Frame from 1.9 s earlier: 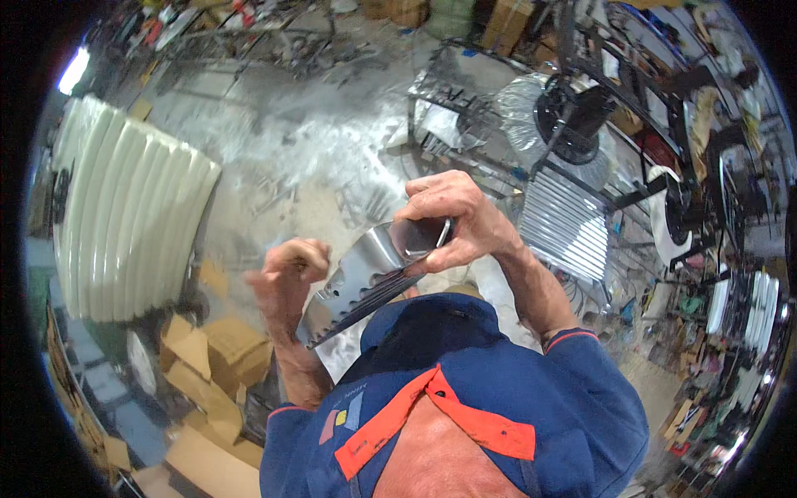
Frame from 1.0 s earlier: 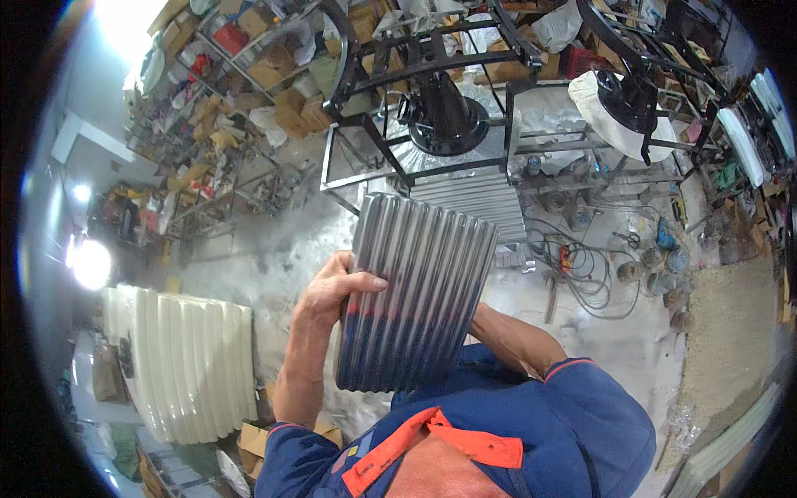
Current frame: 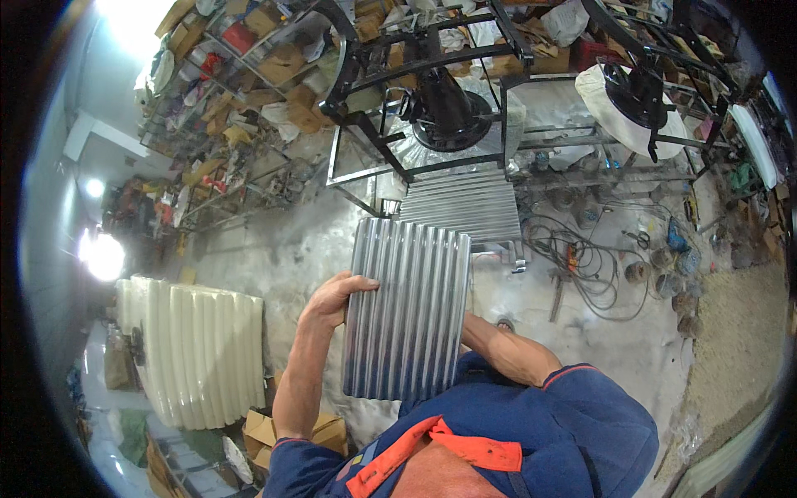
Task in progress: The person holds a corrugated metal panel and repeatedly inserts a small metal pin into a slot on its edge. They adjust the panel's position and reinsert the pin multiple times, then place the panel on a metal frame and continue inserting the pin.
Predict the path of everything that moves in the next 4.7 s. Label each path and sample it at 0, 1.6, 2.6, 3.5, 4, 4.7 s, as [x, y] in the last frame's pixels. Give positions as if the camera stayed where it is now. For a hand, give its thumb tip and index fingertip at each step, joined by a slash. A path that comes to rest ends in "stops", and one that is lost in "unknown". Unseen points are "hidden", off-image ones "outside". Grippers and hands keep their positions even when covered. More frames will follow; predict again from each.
small ribbed metal footrest panel: [406, 309] [442, 293] [448, 287] [451, 284] stops
L-shaped hex key: hidden [558, 255] [539, 260] [538, 262] [537, 262] hidden
small metal bolt: hidden [538, 264] [523, 270] [523, 272] [523, 273] [531, 273]
left hand: [370, 281]/[377, 280] [411, 304]/[407, 297] [417, 296]/[415, 290] [423, 290]/[418, 285] [423, 291]/[417, 284] [437, 292]/[431, 286]
right hand: [414, 281]/[405, 288] [546, 264]/[544, 263] [527, 271]/[526, 271] [525, 270]/[524, 271] [525, 268]/[525, 273] [532, 267]/[534, 272]

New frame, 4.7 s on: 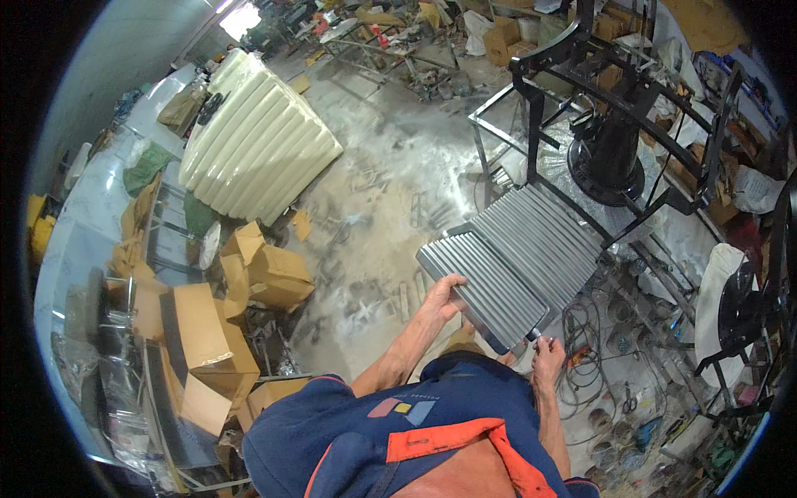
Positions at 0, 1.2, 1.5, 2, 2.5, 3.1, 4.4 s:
small ribbed metal footrest panel: [483, 288] [489, 289] [487, 290] [484, 289] [471, 263] [471, 263] [487, 285]
L-shaped hex key: hidden [535, 382] [533, 368] [528, 339] [519, 299] hidden [531, 345]
small metal bolt: [537, 340] [548, 342] [561, 355] [549, 340] [512, 281] hidden [535, 335]
left hand: [464, 281]/[465, 272] [460, 275]/[466, 271] [439, 261]/[444, 256] [427, 243]/[422, 236] [501, 275]/[515, 275] [488, 266]/[506, 272] [468, 289]/[465, 289]
right hand: [542, 338]/[540, 342] [553, 341]/[550, 347] [561, 355]/[557, 356] [553, 345]/[549, 343] [512, 290]/[514, 285] [481, 287]/[487, 280] [539, 342]/[539, 338]

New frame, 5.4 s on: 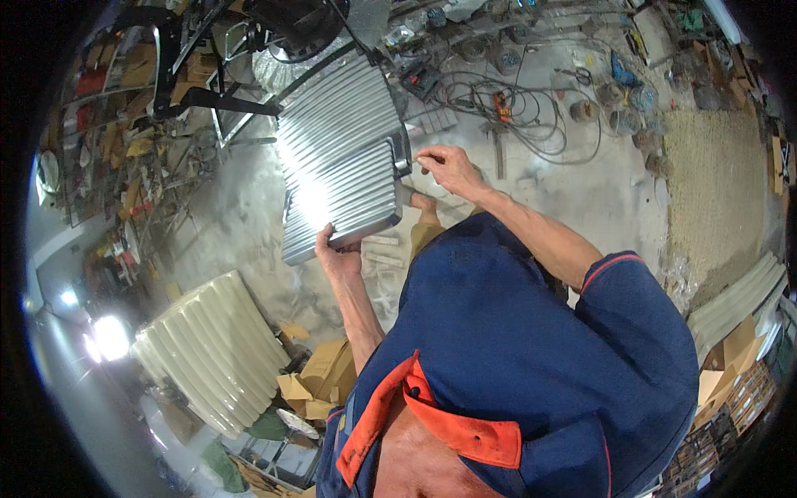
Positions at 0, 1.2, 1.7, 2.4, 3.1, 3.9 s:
L-shaped hex key: [420, 163] [433, 181] [418, 124] [437, 177] [422, 140] [414, 125]
right hand: [422, 161]/[419, 161] [427, 184]/[427, 172] [411, 119]/[409, 114] [437, 181]/[426, 172] [425, 141]/[431, 140] [412, 117]/[409, 101]

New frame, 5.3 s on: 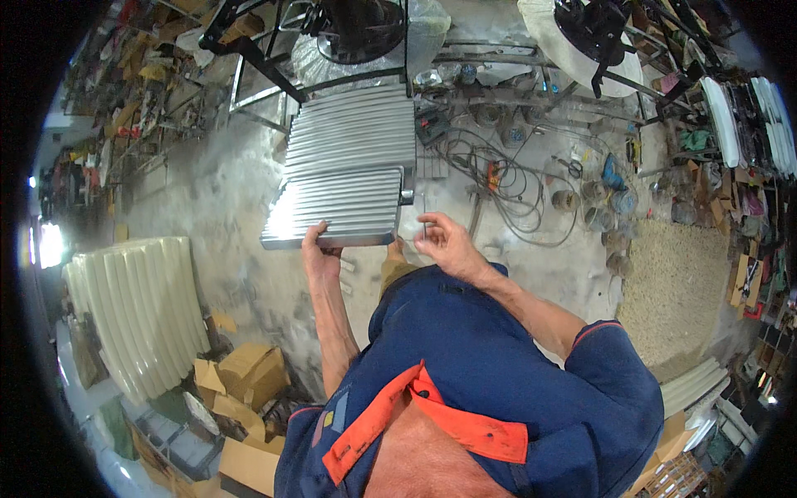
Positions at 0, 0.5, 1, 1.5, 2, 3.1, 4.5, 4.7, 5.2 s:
L-shaped hex key: [425, 212] [423, 152] [426, 217] [432, 160] [436, 211] [420, 189] [419, 203] [420, 216] [423, 218]
left hand: [321, 226]/[321, 218] [321, 224]/[321, 218] [323, 225]/[321, 221] [333, 221]/[336, 217] [336, 218]/[340, 214] [317, 224]/[317, 220] [320, 228]/[320, 224] stops
right hand: [419, 244]/[419, 226] [419, 149]/[422, 138] [427, 238]/[423, 233] [426, 149]/[432, 142] [440, 210]/[438, 203] [418, 190]/[422, 196] [418, 205]/[419, 208] [421, 230]/[422, 208] [419, 221]/[419, 218]

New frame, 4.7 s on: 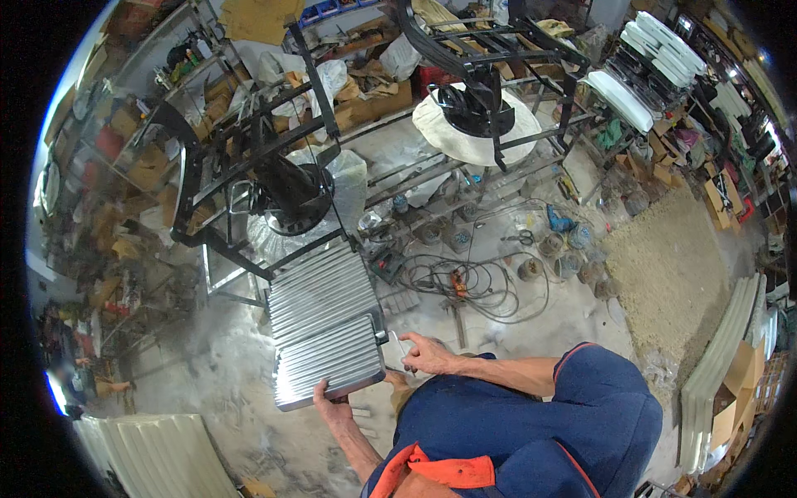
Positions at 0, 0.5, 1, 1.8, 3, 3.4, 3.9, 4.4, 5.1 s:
L-shaped hex key: [401, 347] [404, 348] [406, 331] [396, 331] [405, 363] [410, 351] [396, 346] [387, 318] [404, 323]
left hand: [322, 382]/[320, 378] [325, 380]/[324, 377] [321, 369]/[322, 370] [312, 372]/[311, 371] [315, 386]/[318, 387] [315, 383]/[317, 385] [314, 384]/[315, 382] [321, 385]/[319, 382] [304, 393]/[314, 393]
right hand: [406, 358]/[401, 341] [402, 352]/[402, 349] [403, 334]/[403, 337] [396, 330]/[394, 330] [391, 336]/[392, 346] [391, 332]/[391, 339] [397, 345]/[398, 349] [390, 314]/[386, 309] [397, 305]/[391, 299]

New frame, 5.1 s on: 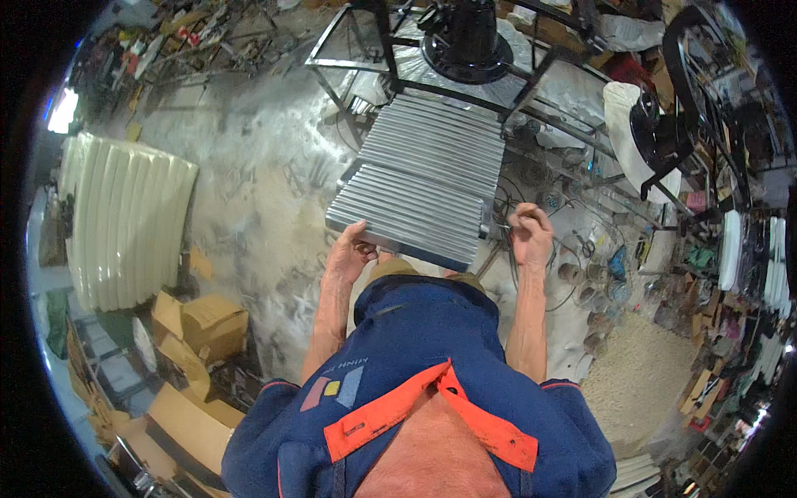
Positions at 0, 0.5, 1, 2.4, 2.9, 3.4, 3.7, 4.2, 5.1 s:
small ribbed metal footrest panel: [408, 214] [402, 209] [397, 201] [400, 200] [401, 200] [402, 201] [400, 198] [408, 206] [405, 199]
L-shaped hex key: [512, 237] hidden hidden hidden hidden hidden hidden hidden [407, 246]
small metal bolt: hidden hidden [342, 204] [355, 191] [359, 190] [359, 191] [359, 191] hidden hidden
left hand: [360, 222]/[366, 228] [363, 250]/[375, 246] [336, 203]/[343, 200] [352, 181]/[358, 187] [358, 182]/[361, 187] [357, 185]/[361, 186] [356, 184]/[361, 185] [359, 187]/[362, 179] [365, 245]/[371, 241]
right hand: [520, 217]/[520, 208] [418, 249]/[416, 221] [435, 231]/[426, 206] [437, 232]/[428, 208] [441, 232]/[431, 207] [439, 234]/[429, 211] [436, 234]/[427, 211] [429, 235]/[427, 219] [424, 235]/[425, 209]

